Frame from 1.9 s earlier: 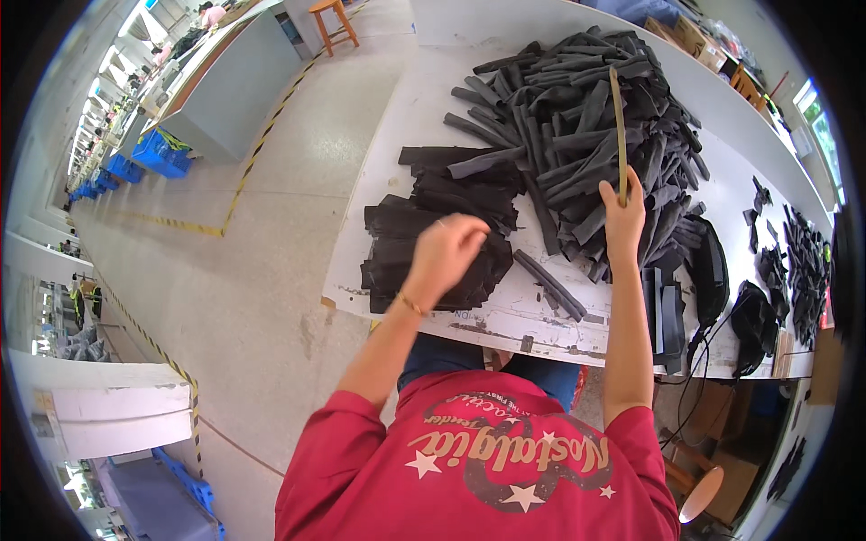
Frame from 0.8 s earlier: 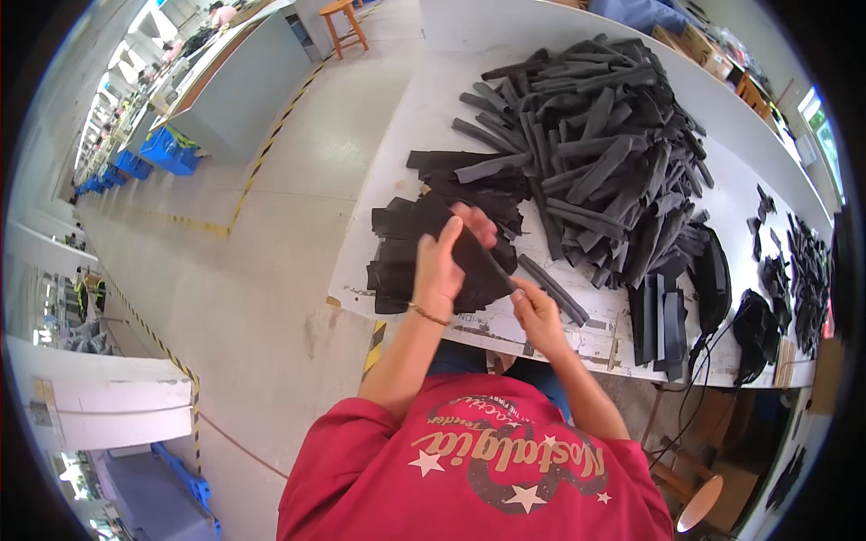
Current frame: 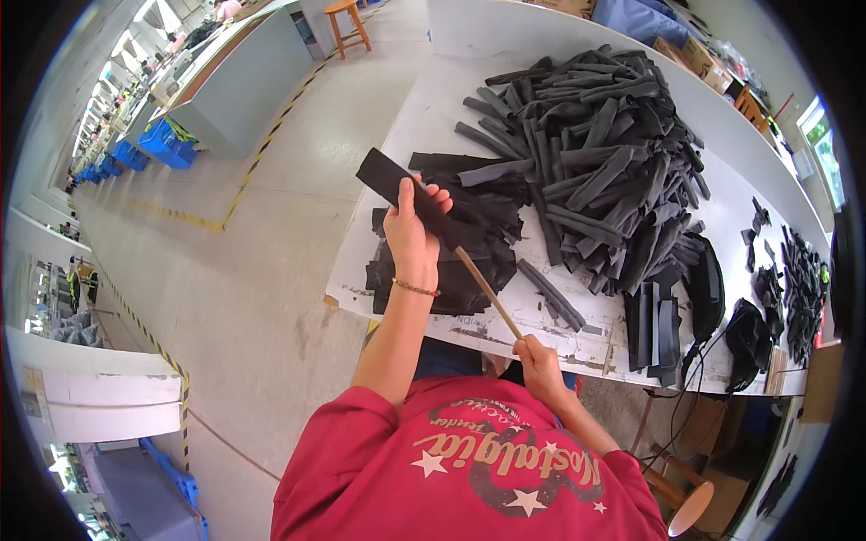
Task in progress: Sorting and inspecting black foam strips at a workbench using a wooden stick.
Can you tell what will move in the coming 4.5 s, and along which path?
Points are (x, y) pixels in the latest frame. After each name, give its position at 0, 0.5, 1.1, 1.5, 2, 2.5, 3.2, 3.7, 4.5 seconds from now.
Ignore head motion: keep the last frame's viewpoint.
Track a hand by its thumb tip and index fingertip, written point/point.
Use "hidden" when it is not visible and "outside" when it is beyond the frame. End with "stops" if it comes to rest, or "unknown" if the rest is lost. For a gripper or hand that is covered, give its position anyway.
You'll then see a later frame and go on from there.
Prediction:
wooden stick: (476, 276) (484, 233) (489, 299) (518, 298) (513, 369) (560, 172) (603, 134) (570, 171) (652, 181)
dark fabric strip: (410, 197) (478, 236) (475, 254) (498, 251) (452, 277) (516, 258) (559, 258) (549, 272) (601, 242)
left hand: (406, 180)/(421, 182) (488, 229)/(499, 237) (468, 213)/(477, 228) (460, 217)/(497, 220) (409, 200)/(421, 215) (482, 228)/(483, 234) (532, 252)/(538, 250) (530, 237)/(535, 243) (550, 293)/(543, 287)
right hand: (519, 343)/(520, 351) (503, 301)/(498, 298) (504, 355)/(506, 361) (533, 359)/(529, 376) (550, 408)/(553, 418) (540, 254)/(546, 269) (589, 228)/(586, 241) (548, 259)/(550, 258) (618, 236)/(620, 237)

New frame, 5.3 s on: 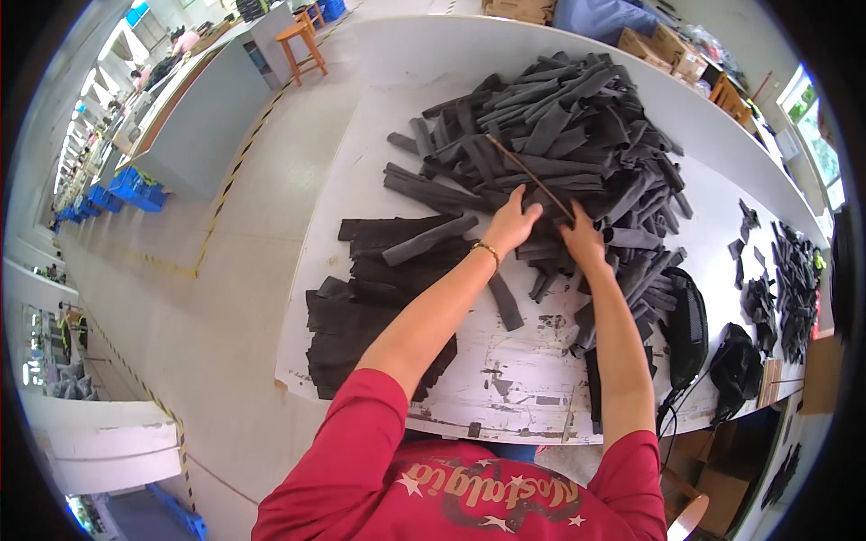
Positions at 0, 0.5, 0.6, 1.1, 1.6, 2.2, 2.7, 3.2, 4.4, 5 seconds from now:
wooden stick: (532, 177) (526, 262) (538, 263) (498, 325) (476, 347) (415, 344) (436, 363) (457, 381) (528, 273) (622, 218)
dark fabric strip: hidden hidden hidden (376, 314) (373, 320) (399, 347) (407, 340) (436, 352) (450, 364) (511, 369)
grey fabric strip: (430, 239) (449, 228) (493, 243) (487, 277) stops
left hand: (533, 205)/(515, 191) (433, 230)/(431, 225) (462, 234)/(467, 219) (396, 312)/(396, 305) (398, 312)/(401, 307) (388, 318)/(402, 305) (397, 311)/(413, 316) (441, 317)/(453, 329) (414, 311)/(425, 308) (496, 410)/(499, 422)
right hand: (558, 226)/(572, 198) (559, 312)/(568, 271) (566, 327)/(571, 292) (549, 377)/(543, 367) (534, 387)/(532, 374) (447, 383)/(442, 378) (456, 417)/(459, 421) (464, 436)/(466, 447) (488, 360)/(483, 361) (557, 304)/(545, 305)

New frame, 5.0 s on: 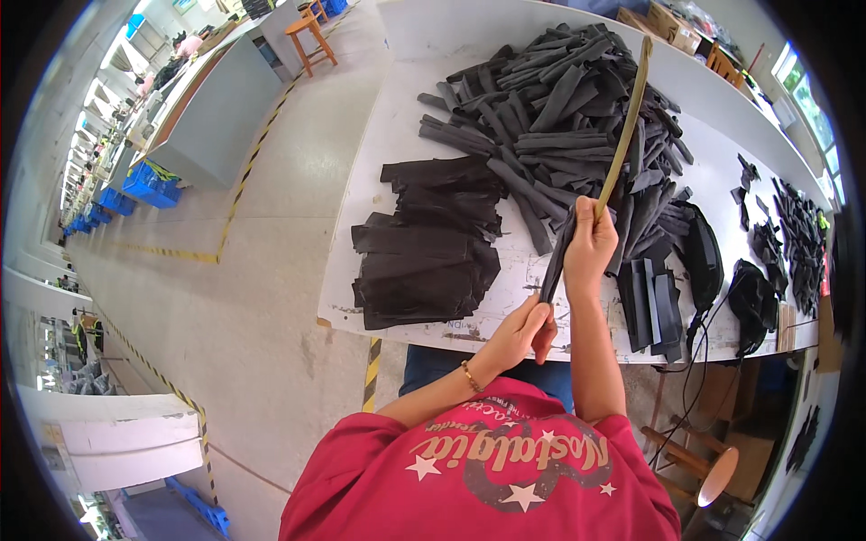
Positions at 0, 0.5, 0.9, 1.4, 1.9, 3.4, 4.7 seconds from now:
wooden stick: (629, 124) (575, 133) (570, 171) (616, 133) (537, 251) (482, 285) (525, 332)
dark fabric strip: (558, 260) (532, 271) (523, 266) (578, 230) hidden hidden hidden
dark fabric strip: hidden hidden hidden hidden (430, 239) (464, 250) (462, 274)
left hand: (545, 309)/(548, 325) (529, 237)/(529, 234) (513, 230)/(520, 232) (456, 208)/(457, 215) (449, 231)/(447, 226) (464, 231)/(476, 231) (419, 209)/(437, 218)
right hand: (590, 198)/(579, 203) (563, 223)/(554, 233) (542, 251)/(539, 257) (599, 212)/(594, 214) (589, 286)/(585, 282) (498, 319)/(501, 319) (567, 389)/(569, 392)

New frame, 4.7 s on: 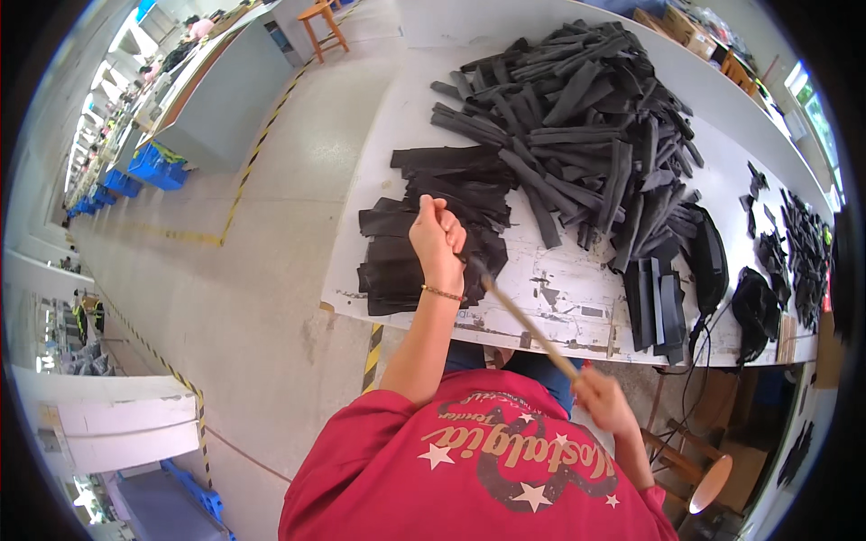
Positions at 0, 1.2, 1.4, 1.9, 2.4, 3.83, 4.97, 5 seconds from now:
wooden stick: (528, 326) (579, 124) (574, 150) (586, 154) (674, 123) (460, 241) (502, 284) (501, 293)
dark fabric strip: (467, 265) (548, 255) (532, 263) (540, 263) (588, 227) hidden hidden hidden
dark fabric strip: hidden hidden hidden hidden hidden (460, 248) (478, 248) (475, 257)
left hand: (426, 198)/(444, 208) (528, 232)/(532, 236) (537, 223)/(540, 223) (526, 231)/(532, 244) (552, 294)/(552, 298) (447, 217)/(460, 217) (451, 222)/(484, 224) (449, 222)/(479, 228)
right hand: (569, 385)/(570, 388) (573, 212)/(563, 224) (552, 234)/(549, 243) (556, 234)/(549, 248) (626, 182)/(615, 186) (500, 297)/(497, 291) (522, 329)/(524, 347) (519, 333)/(521, 350)

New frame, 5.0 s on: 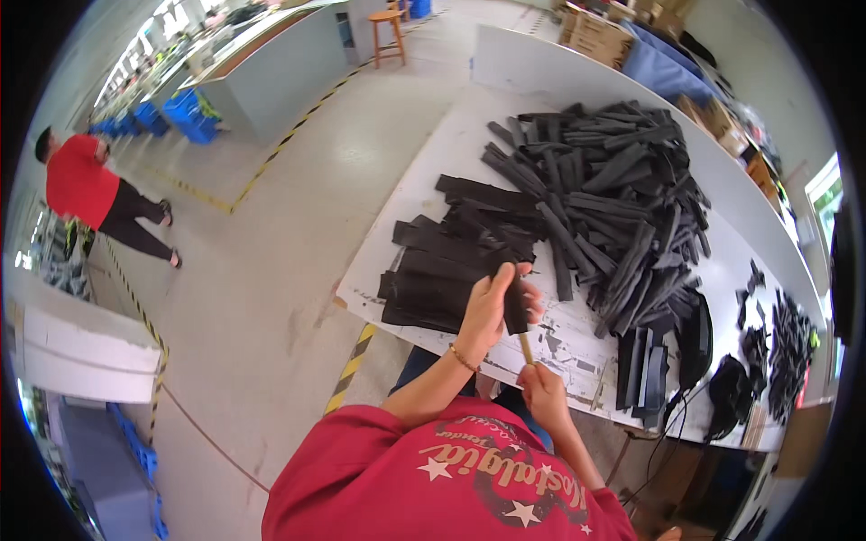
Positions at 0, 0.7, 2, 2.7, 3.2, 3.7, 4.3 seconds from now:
wooden stick: (521, 330) (568, 265) (710, 222) (633, 219) (553, 294) (548, 298) (494, 285)
dark fabric strip: (511, 291) (518, 283) (618, 277) (587, 297) (603, 292) stops
dark fabric strip: hidden hidden hidden hidden (466, 253) (471, 251) (491, 270)
left hand: (502, 253)/(523, 266) (473, 229)/(485, 241) (551, 374)/(543, 390) (516, 241)/(516, 244) (483, 252)/(483, 245) (489, 248)/(490, 244) (498, 247)/(493, 230)
right hand: (528, 370)/(524, 386) (549, 335)/(565, 319) (651, 260)/(639, 264) (618, 286)/(614, 291) (592, 338)/(592, 332) (589, 339)/(590, 335) (524, 325)/(524, 321)

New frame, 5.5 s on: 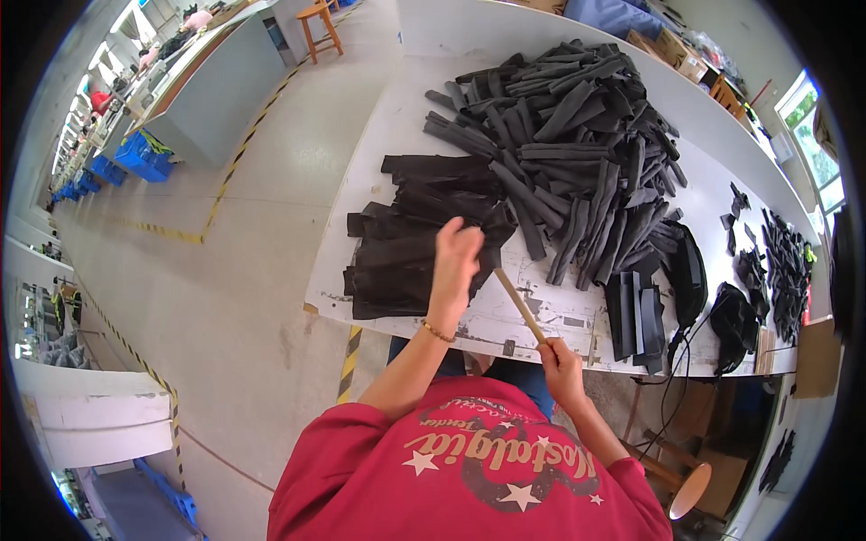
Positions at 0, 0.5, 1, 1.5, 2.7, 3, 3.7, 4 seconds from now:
wooden stick: (514, 298) (561, 319) (559, 226) (554, 228) (559, 168) (570, 184) (524, 202) (521, 256)
dark fabric strip: (490, 246) (459, 236) (457, 241) (496, 293) (528, 277) (518, 286) (545, 224) (545, 224)
left hand: (466, 231)/(465, 225) (431, 176)/(443, 185) (432, 192)/(440, 199) (465, 202)/(477, 212) (528, 250)/(525, 249) (499, 231)/(504, 236) (447, 249)/(441, 243) (438, 245)/(434, 242)
right hand: (543, 348)/(542, 349) (553, 386)/(557, 380) (507, 334)/(512, 327) (515, 346)/(519, 352) (541, 249)/(542, 250) (530, 259)/(530, 263) (574, 252)/(574, 242) (582, 282)/(582, 273)

